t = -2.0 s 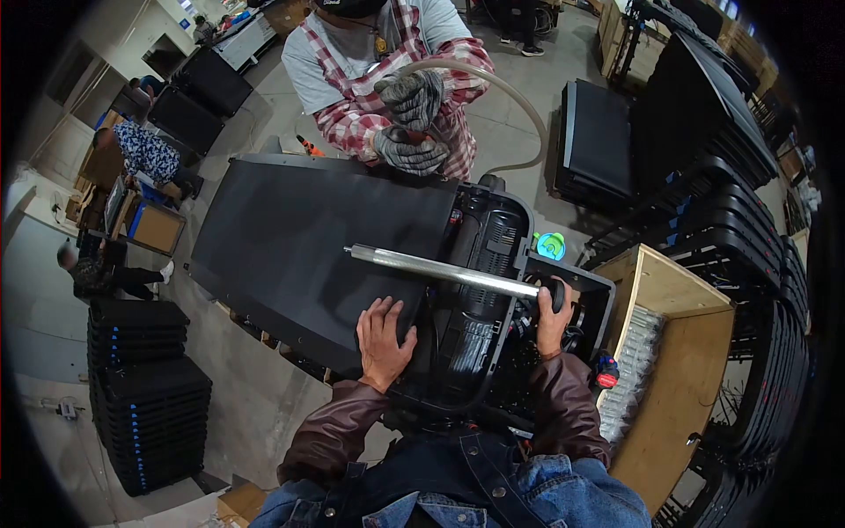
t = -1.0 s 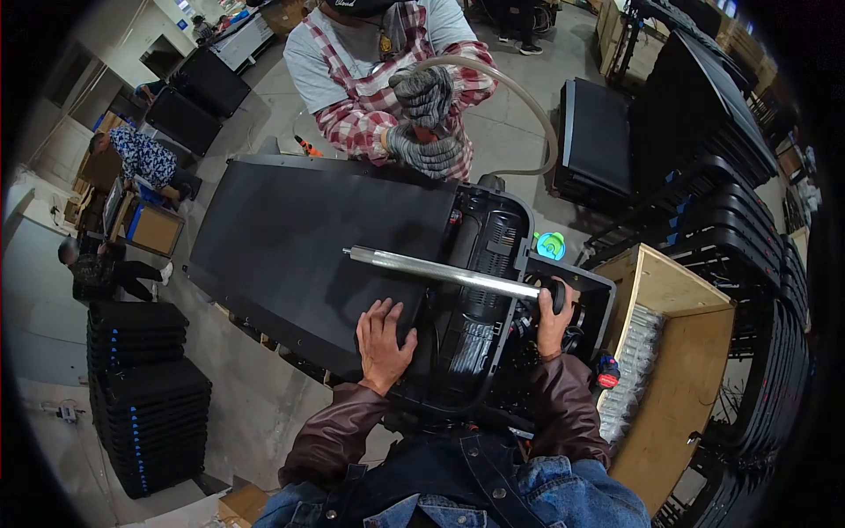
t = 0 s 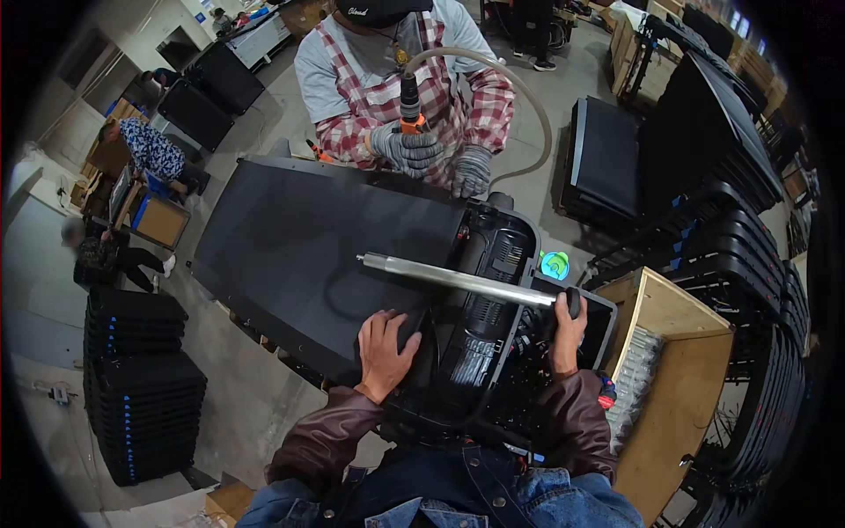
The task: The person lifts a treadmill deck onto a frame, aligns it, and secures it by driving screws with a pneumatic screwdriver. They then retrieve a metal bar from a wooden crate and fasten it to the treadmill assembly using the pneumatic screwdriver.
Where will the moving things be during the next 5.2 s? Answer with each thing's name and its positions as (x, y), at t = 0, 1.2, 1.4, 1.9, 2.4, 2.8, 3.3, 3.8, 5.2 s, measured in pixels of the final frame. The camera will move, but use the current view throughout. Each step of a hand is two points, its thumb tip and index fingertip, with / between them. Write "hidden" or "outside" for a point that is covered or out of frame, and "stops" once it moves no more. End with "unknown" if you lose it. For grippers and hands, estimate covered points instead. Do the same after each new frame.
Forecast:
silver metal roller bar with black pulley: (469, 282) (429, 181) (420, 186) (360, 382) (391, 402) (397, 397) (410, 394) stops
black treadmill belt: (322, 257) (308, 228) (311, 253) (362, 285) stops
left hand: (413, 334)/(402, 309) (402, 208)/(395, 192) (334, 319)/(327, 311) (362, 393)/(359, 391) (395, 415)/(390, 413) (398, 411)/(392, 409) (409, 406)/(400, 404) (411, 399)/(404, 390) (403, 394)/(414, 395)
right hand: (562, 292)/(566, 289) (445, 156)/(464, 164) (411, 167)/(428, 174) (412, 179)/(428, 186) (480, 202)/(493, 214) (491, 200)/(502, 218) (499, 202)/(507, 216) (508, 374)/(510, 374) (438, 416)/(444, 415)

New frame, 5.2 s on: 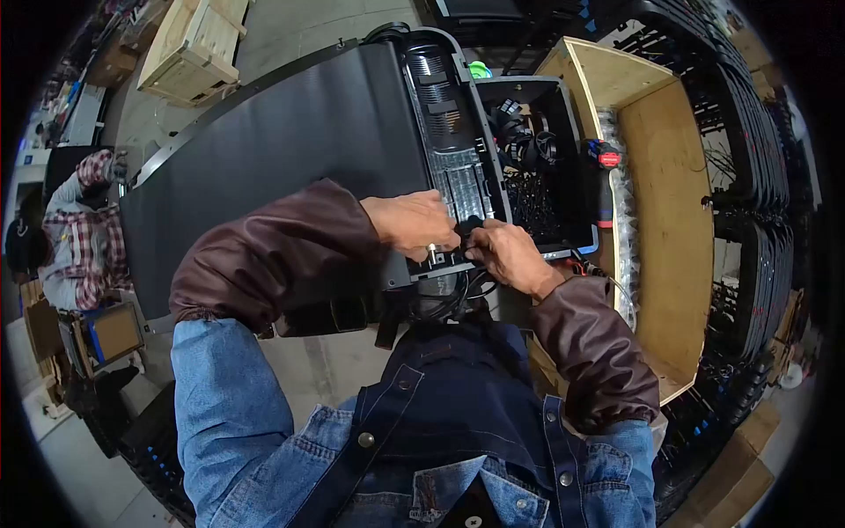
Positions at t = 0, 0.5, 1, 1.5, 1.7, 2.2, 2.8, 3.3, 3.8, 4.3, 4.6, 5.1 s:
blue and red cordless drill: (603, 169) (603, 169) (603, 169) (603, 169) (603, 169) (603, 169) (603, 169) (653, 193) (588, 282) (587, 273) (586, 265) (583, 249)
small black bolt fitting: (466, 230) (469, 229) (458, 250) (462, 237) (461, 234) (459, 248) hidden hidden hidden hidden hidden hidden
right hand: (473, 251)/(478, 247) (472, 251)/(475, 247) (470, 263)/(462, 252) (464, 259)/(460, 253) (469, 259)/(463, 254) (465, 259)/(467, 251) (603, 177)/(621, 173) (637, 206)/(642, 199) (580, 303)/(575, 292) (576, 295)/(572, 287) (575, 289)/(572, 281) (576, 272)/(574, 269)

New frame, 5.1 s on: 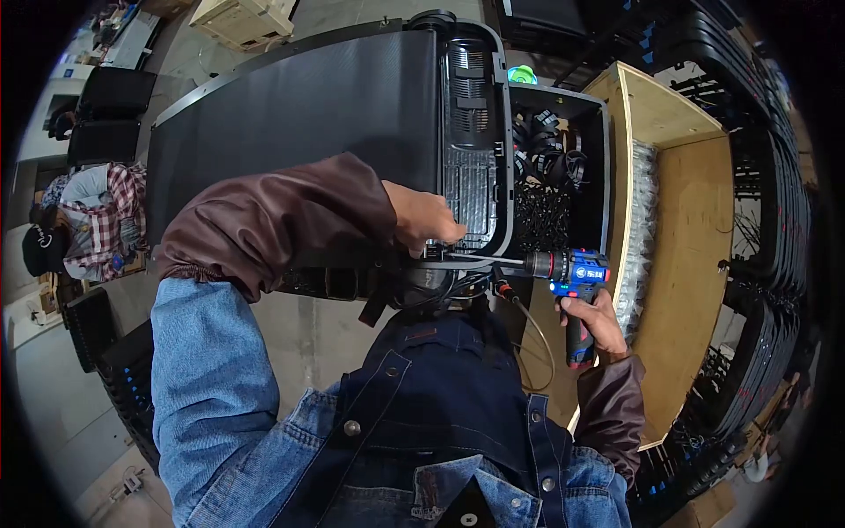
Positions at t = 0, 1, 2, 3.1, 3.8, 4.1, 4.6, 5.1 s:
blue and red cordless drill: (577, 280) (576, 268) (627, 202) (613, 199) stops
orange pneumatic screwdriver: (574, 292) (574, 292) (574, 292) (618, 387) (400, 222) (383, 179) (382, 178) (350, 171)
small dark screw: hidden hidden hidden hidden (349, 15) (378, 12) outside (237, 104)
left hand: (418, 255)/(441, 236) (356, 209)/(345, 184) (355, 205)/(349, 181) (302, 302)/(305, 296) (320, 58)/(323, 53) (383, 19)/(382, 15) outside/(398, 9) (252, 104)/(273, 105)
right hand: (565, 301)/(564, 297) (562, 291)/(559, 274) (625, 223)/(632, 220) (625, 383)/(625, 365) (383, 208)/(413, 182) (365, 169)/(386, 147) (366, 167)/(387, 146) (355, 147)/(383, 113)

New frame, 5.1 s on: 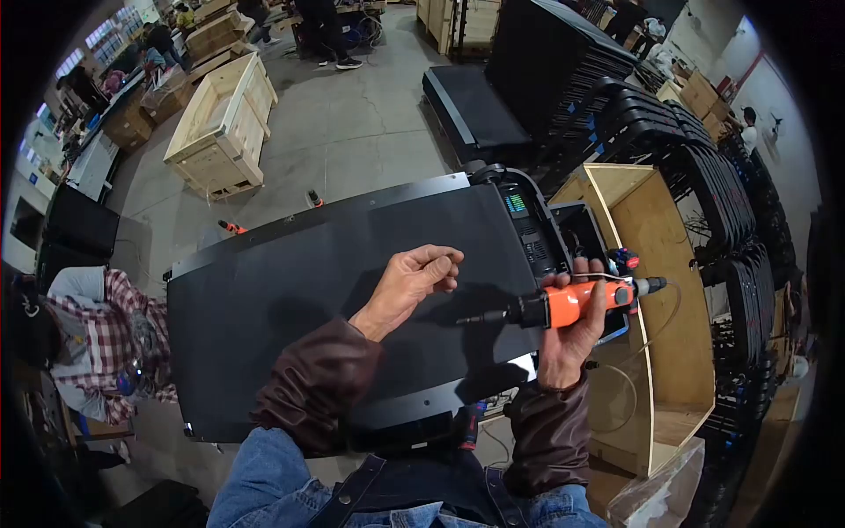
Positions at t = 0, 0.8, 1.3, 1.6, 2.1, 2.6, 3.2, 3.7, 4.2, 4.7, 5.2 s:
orange pneumatic screwdriver: (574, 302) (558, 259) (542, 198) (517, 170) (507, 175) (527, 175) (503, 162) (506, 164) (506, 163) stops
left hand: (446, 259)/(458, 261) (440, 271)/(444, 268) (463, 186)/(466, 181) (451, 175)/(460, 171) (445, 177)/(457, 170) (515, 161)/(508, 135) (510, 144)/(494, 126) (510, 141)/(493, 125) (507, 136)/(490, 123) stops
right hand: (602, 284)/(594, 263) (579, 234)/(581, 216) (525, 170)/(542, 159) (490, 146)/(511, 133) (468, 151)/(490, 132) (507, 167)/(496, 150) (482, 152)/(473, 140) (483, 153)/(476, 143) stops

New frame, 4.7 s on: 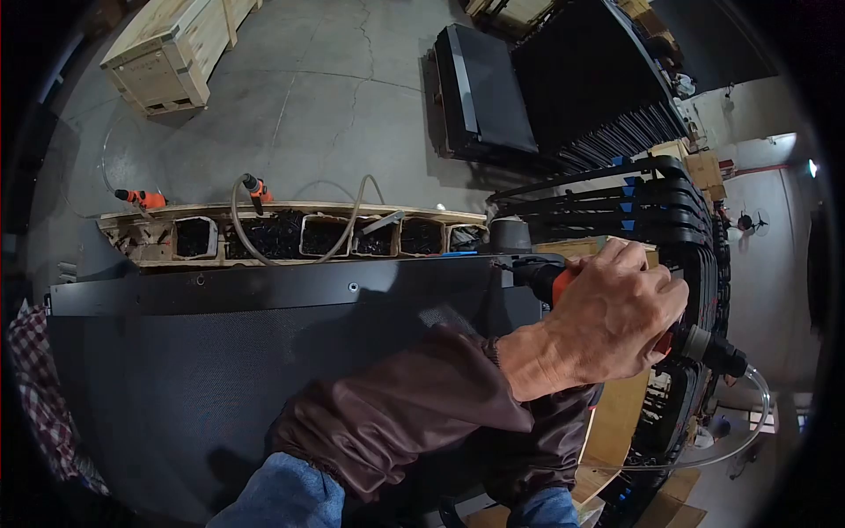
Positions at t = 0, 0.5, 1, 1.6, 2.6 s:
orange pneumatic screwdriver: (597, 304) (592, 286) (615, 330) outside (560, 426)
left hand: (654, 334)/(656, 306) (643, 318)/(644, 286) (558, 286)/(531, 236) (473, 380)/(478, 343) outside/(369, 515)
right hand: (575, 282)/(562, 245) (579, 271)/(567, 237) (596, 309)/(632, 274) outside (552, 429)/(560, 422)

